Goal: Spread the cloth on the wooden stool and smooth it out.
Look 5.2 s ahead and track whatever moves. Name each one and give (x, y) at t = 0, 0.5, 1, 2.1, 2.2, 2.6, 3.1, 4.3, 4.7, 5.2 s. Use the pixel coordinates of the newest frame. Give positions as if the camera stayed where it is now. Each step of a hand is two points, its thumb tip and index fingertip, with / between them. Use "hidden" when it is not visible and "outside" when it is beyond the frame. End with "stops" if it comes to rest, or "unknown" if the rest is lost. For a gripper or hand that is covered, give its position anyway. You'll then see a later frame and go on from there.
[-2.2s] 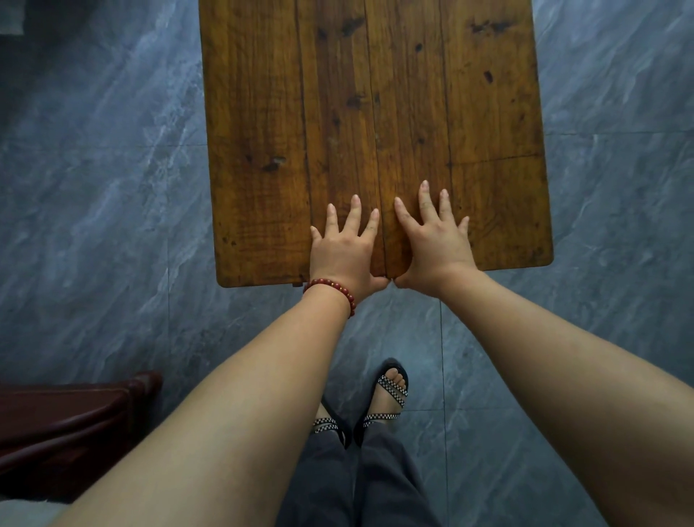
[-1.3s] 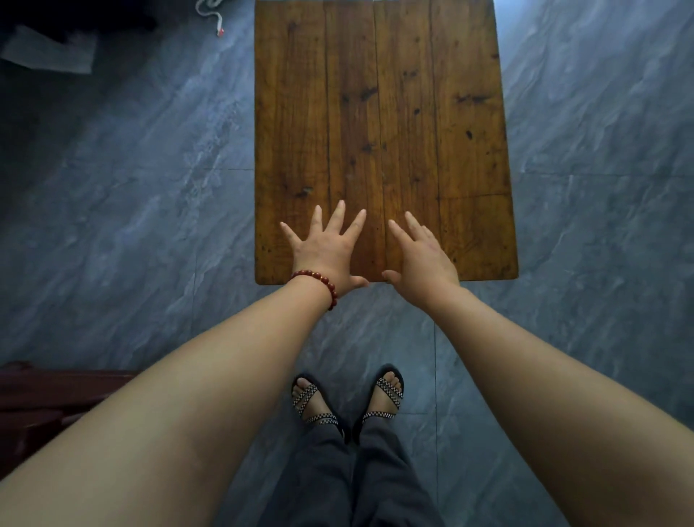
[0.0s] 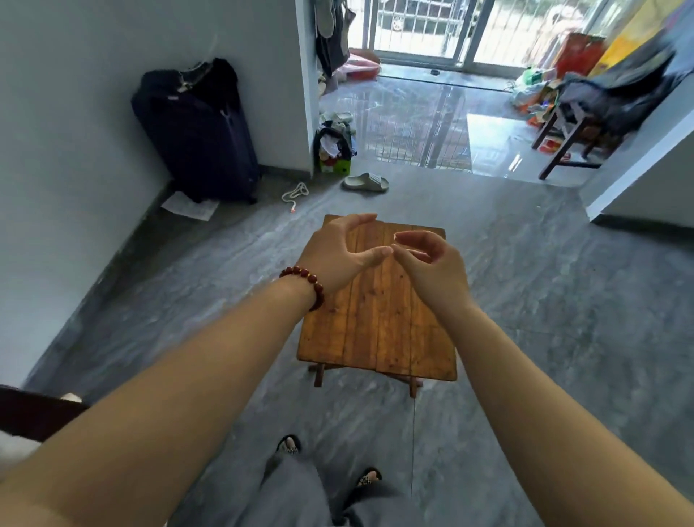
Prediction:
left hand: (393, 246)/(376, 208) (329, 141)/(341, 135) (356, 154)/(376, 149) outside outside outside outside outside outside outside
right hand: (392, 243)/(395, 235) (347, 173)/(358, 159) (394, 184)/(397, 177) outside outside outside outside outside outside outside

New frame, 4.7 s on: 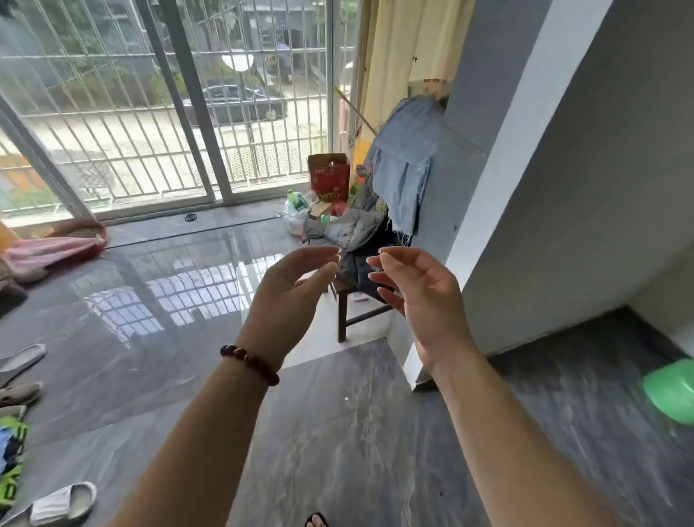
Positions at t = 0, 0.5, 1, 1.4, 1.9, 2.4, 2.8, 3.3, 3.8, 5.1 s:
left hand: (335, 262)/(344, 248) (340, 176)/(345, 166) (360, 117)/(364, 113) (353, 89)/(358, 85) (368, 75)/(374, 74) (392, 86)/(398, 85) (409, 90)/(415, 90) (420, 106)/(425, 106) (411, 129)/(428, 114) (418, 110)/(428, 90)
right hand: (381, 256)/(380, 253) (366, 174)/(363, 174) (375, 118)/(375, 119) (362, 95)/(360, 93) (376, 79)/(373, 79) (401, 86)/(401, 86) (407, 94)/(409, 94) (419, 107)/(431, 105) (427, 120)/(430, 122) (435, 102)/(440, 101)

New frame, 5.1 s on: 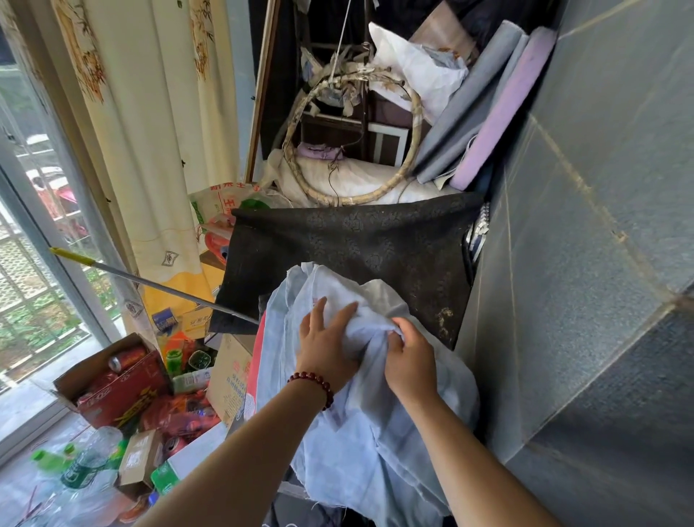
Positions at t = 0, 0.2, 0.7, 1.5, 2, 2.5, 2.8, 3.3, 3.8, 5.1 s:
left hand: (361, 348)/(356, 302) (372, 363)/(366, 306) (345, 358)/(355, 353) (352, 377)/(355, 367) (390, 447)/(403, 440) outside outside outside unknown
right hand: (393, 329)/(390, 315) (388, 334)/(381, 321) (366, 370)/(370, 346) (387, 384)/(386, 384) (407, 436)/(404, 441) outside outside outside unknown

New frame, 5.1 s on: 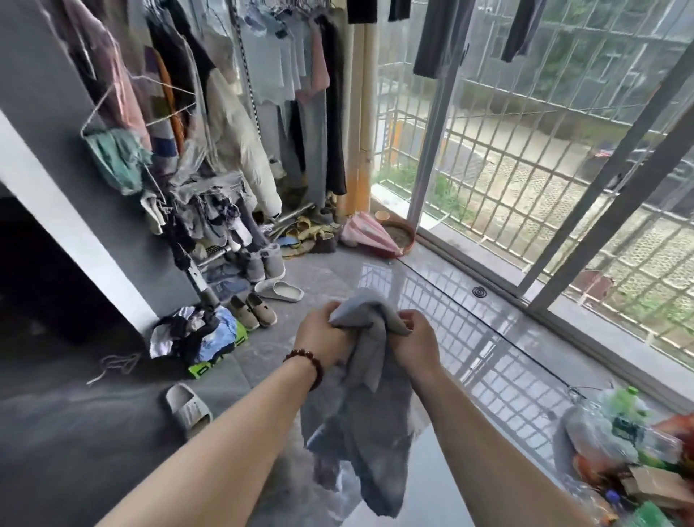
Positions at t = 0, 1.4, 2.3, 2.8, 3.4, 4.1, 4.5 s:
left hand: (358, 323)/(360, 313) (133, 409)/(132, 403) outside outside outside outside outside
right hand: (383, 324)/(391, 316) (166, 396)/(149, 388) outside outside outside outside outside

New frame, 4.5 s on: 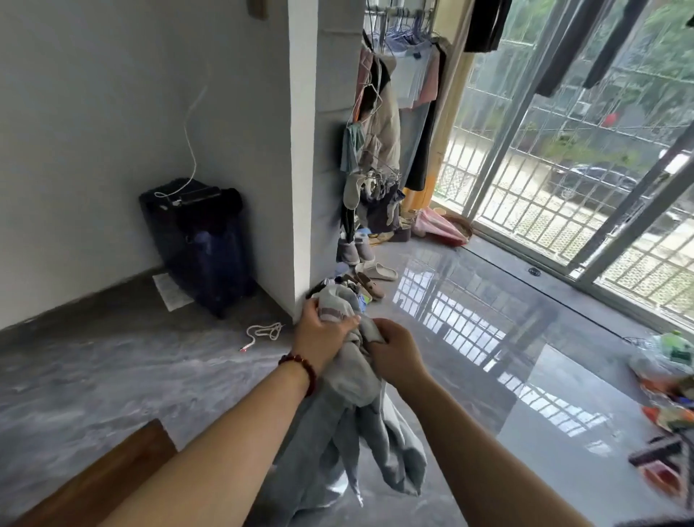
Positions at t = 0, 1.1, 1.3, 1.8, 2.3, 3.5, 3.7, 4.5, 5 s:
left hand: (359, 315)/(334, 298) outside outside outside unknown
right hand: (367, 340)/(359, 339) outside outside outside unknown

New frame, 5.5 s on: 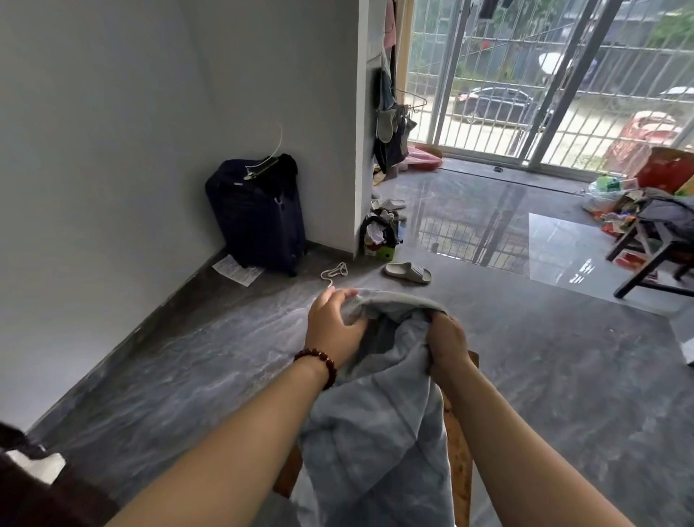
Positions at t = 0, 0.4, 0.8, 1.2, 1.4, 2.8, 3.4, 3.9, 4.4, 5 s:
left hand: (366, 313)/(359, 290) (385, 328)/(379, 312) (375, 304)/(377, 309) (375, 287)/(373, 298) (383, 291)/(385, 299) (402, 313)/(398, 310) (422, 337)/(441, 297) (397, 311)/(396, 302) (407, 346)/(425, 330) (455, 328)/(448, 303)
right hand: (428, 314)/(416, 308) (400, 298)/(388, 293) (384, 275)/(382, 276) (364, 307)/(378, 306) (362, 315)/(386, 305) (403, 339)/(397, 314) (444, 295)/(439, 296) (477, 293)/(463, 279) (440, 300)/(448, 304) (469, 324)/(454, 307)

